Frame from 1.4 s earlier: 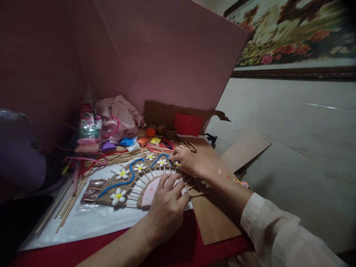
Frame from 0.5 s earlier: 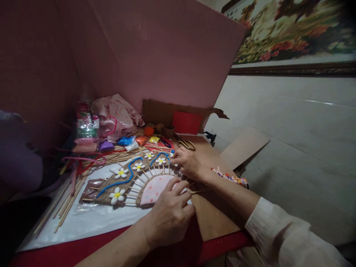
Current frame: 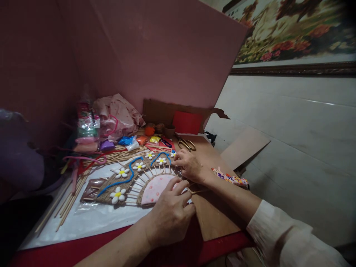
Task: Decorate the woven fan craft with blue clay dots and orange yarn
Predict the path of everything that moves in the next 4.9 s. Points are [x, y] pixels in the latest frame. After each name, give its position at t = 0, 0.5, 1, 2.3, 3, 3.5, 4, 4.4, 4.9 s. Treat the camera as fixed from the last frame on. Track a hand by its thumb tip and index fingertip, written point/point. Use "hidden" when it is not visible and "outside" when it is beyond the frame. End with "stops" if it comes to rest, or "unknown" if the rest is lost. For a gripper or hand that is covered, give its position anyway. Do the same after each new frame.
left hand: [191, 210]/[193, 212] [191, 206]/[193, 209] [191, 206]/[193, 209] [191, 207]/[191, 210] [193, 206]/[197, 205] [193, 204]/[194, 207] stops
right hand: [178, 164]/[171, 166] [177, 164]/[169, 163] [176, 167]/[172, 168] [175, 168]/[170, 168] [184, 151]/[183, 155] [175, 159]/[167, 153] [174, 159]/[166, 150] [174, 156]/[166, 146] [172, 156]/[164, 144]

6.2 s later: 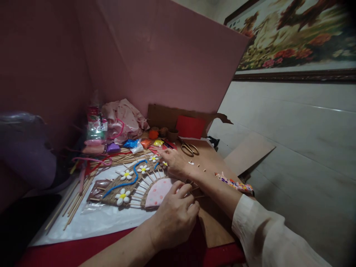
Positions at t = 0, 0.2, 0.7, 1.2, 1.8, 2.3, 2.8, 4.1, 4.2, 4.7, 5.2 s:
left hand: [196, 210]/[196, 212] [196, 210]/[196, 212] [197, 210]/[196, 214] [197, 210]/[197, 215] [203, 213]/[196, 219] [196, 208]/[195, 217] [197, 206]/[195, 216] [189, 200]/[189, 213] [187, 198]/[186, 212] [183, 179]/[188, 180] [179, 161]/[186, 160]
right hand: [167, 163]/[156, 151] [166, 163]/[155, 152] [165, 165]/[154, 153] [165, 167]/[152, 154] [162, 166]/[150, 154] [171, 157]/[162, 146] [199, 154]/[199, 155] [218, 160]/[214, 165] [219, 161]/[215, 165] [221, 158]/[215, 163] [218, 157]/[214, 162]

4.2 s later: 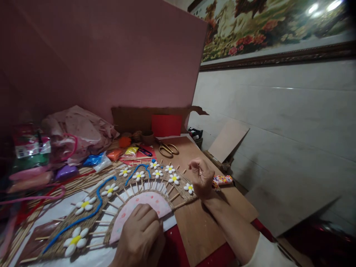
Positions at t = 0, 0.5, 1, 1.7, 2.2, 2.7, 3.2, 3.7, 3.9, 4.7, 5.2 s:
left hand: [160, 221]/[158, 242] [153, 198]/[161, 196] [155, 170]/[163, 167] [156, 171]/[162, 171] [152, 164]/[163, 163] [148, 154]/[156, 153] [108, 150]/[102, 152] [102, 161]/[98, 162] [100, 155]/[96, 157] [139, 153]/[141, 154] [152, 155]/[156, 154]

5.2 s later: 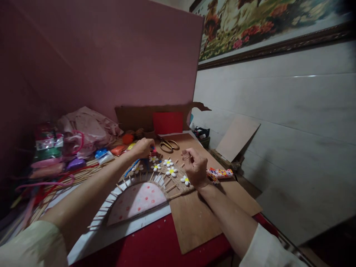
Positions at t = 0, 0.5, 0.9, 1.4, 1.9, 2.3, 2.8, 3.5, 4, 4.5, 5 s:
blue clay lump: [153, 154] [169, 153] [162, 169] [159, 174] [155, 176] [155, 176] [153, 178] hidden hidden hidden hidden
left hand: [151, 150]/[155, 149] [173, 152]/[172, 150] [168, 167]/[162, 166] [165, 173]/[161, 172] [162, 174]/[157, 172] [162, 174]/[156, 172] [161, 177]/[155, 174] [160, 172]/[159, 175] [180, 202]/[184, 209] stops
right hand: [184, 151]/[182, 157] [174, 160]/[171, 151] [166, 169]/[165, 168] [163, 173]/[161, 171] [161, 177]/[160, 175] [162, 176]/[159, 174] [160, 179]/[158, 180] [170, 160]/[172, 159] [166, 159]/[167, 157] [161, 157]/[163, 161] [166, 163]/[161, 164]

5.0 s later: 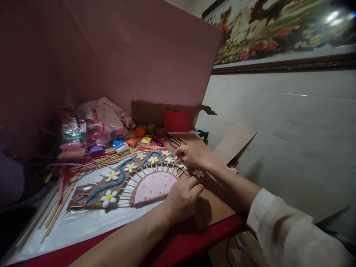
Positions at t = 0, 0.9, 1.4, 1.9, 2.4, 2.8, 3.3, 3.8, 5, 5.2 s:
left hand: [201, 189]/[203, 194] [200, 190]/[202, 194] [200, 190]/[202, 194] [199, 191]/[201, 194] [199, 191]/[201, 194] [200, 191]/[202, 194] [202, 190]/[204, 193] [192, 177]/[196, 171] [193, 177]/[191, 172] [193, 176]/[192, 172]
right hand: [181, 156]/[176, 157] [185, 159]/[176, 159] [182, 161]/[176, 163] [182, 161]/[176, 163] [181, 161]/[175, 162] [182, 162]/[177, 165] [181, 162]/[176, 164] [184, 157]/[179, 158] [195, 180]/[190, 180] [194, 179]/[190, 180]

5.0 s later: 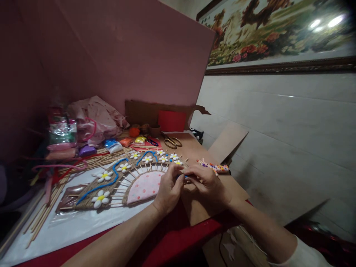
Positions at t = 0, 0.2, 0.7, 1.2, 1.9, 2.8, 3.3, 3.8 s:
blue clay lump: [185, 177] [184, 177] [178, 175] hidden hidden hidden hidden hidden
small blue clay dot: hidden hidden [190, 171] [191, 161] [187, 158] stops
left hand: [185, 175]/[184, 171] [186, 175]/[184, 171] [185, 174]/[187, 176] [197, 195]/[198, 198] stops
right hand: [187, 178]/[183, 178] [187, 177]/[183, 179] [192, 167]/[191, 171] [191, 159]/[191, 162] [186, 159]/[187, 159] [187, 158]/[186, 160] [186, 158]/[186, 157] [186, 157]/[184, 158]

